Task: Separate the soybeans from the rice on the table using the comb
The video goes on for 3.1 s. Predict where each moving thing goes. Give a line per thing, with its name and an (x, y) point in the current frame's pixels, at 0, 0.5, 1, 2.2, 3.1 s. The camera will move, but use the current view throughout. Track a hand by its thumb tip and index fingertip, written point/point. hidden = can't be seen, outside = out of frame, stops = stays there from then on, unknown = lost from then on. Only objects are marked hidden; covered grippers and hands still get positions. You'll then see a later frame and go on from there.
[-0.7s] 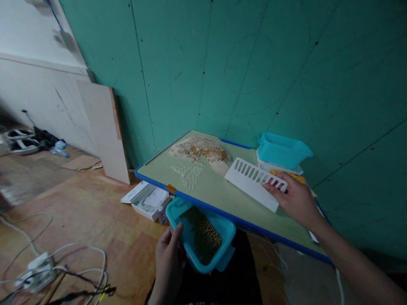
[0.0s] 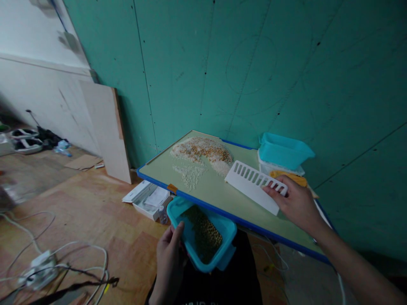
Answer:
white slotted plastic comb: (256, 186) (249, 195) (236, 226) (152, 176) (193, 176)
teal container with soybeans: (202, 233) (201, 233) (204, 236) (200, 251) (201, 240)
right hand: (265, 187)/(270, 189) (259, 199)/(264, 201) (257, 242)/(236, 232) (160, 191)/(155, 185) (199, 191)/(189, 179)

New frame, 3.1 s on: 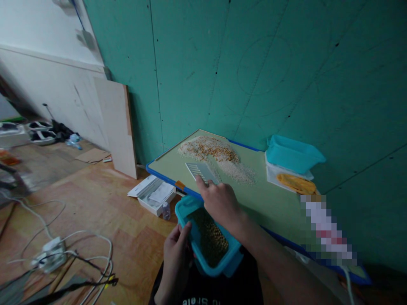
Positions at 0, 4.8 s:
white slotted plastic comb: (202, 174) (273, 272)
teal container with soybeans: (208, 236) (296, 156)
teal container for rice: (294, 154) (242, 214)
right hand: (208, 189)/(198, 177) (306, 242)/(290, 219)

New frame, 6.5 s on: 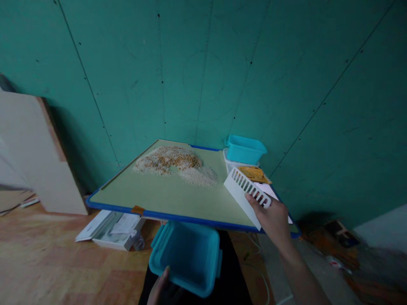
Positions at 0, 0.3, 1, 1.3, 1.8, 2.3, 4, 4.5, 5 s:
white slotted plastic comb: (247, 195) (235, 191) (209, 177) (197, 174) (193, 178) hidden (218, 196) (204, 206) (219, 189)
teal container for rice: hidden (190, 256) (181, 252) (178, 245) (179, 247) (180, 248) hidden hidden (166, 243)
small heap of white rice: (199, 176) (199, 176) (199, 176) (194, 183) (190, 185) hidden (184, 198) (180, 219) (179, 198)
right hand: (249, 194)/(251, 199) (239, 195)/(240, 201) (213, 180)/(217, 185) (202, 177)/(204, 178) (197, 181)/(200, 182) unknown

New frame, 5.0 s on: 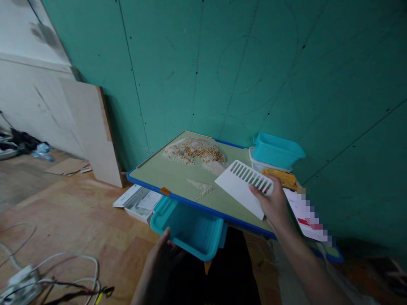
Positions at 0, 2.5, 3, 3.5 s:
white slotted plastic comb: (244, 187) (199, 178) (217, 165) (211, 172)
teal container for rice: (188, 227) (178, 220) stops
left hand: (174, 225)/(171, 238) (161, 217)/(158, 235) (160, 219)/(156, 236) (163, 216)/(159, 235)
right hand: (252, 185)/(263, 176) (205, 176)/(216, 164) (221, 166)/(233, 156) (217, 170)/(225, 159)

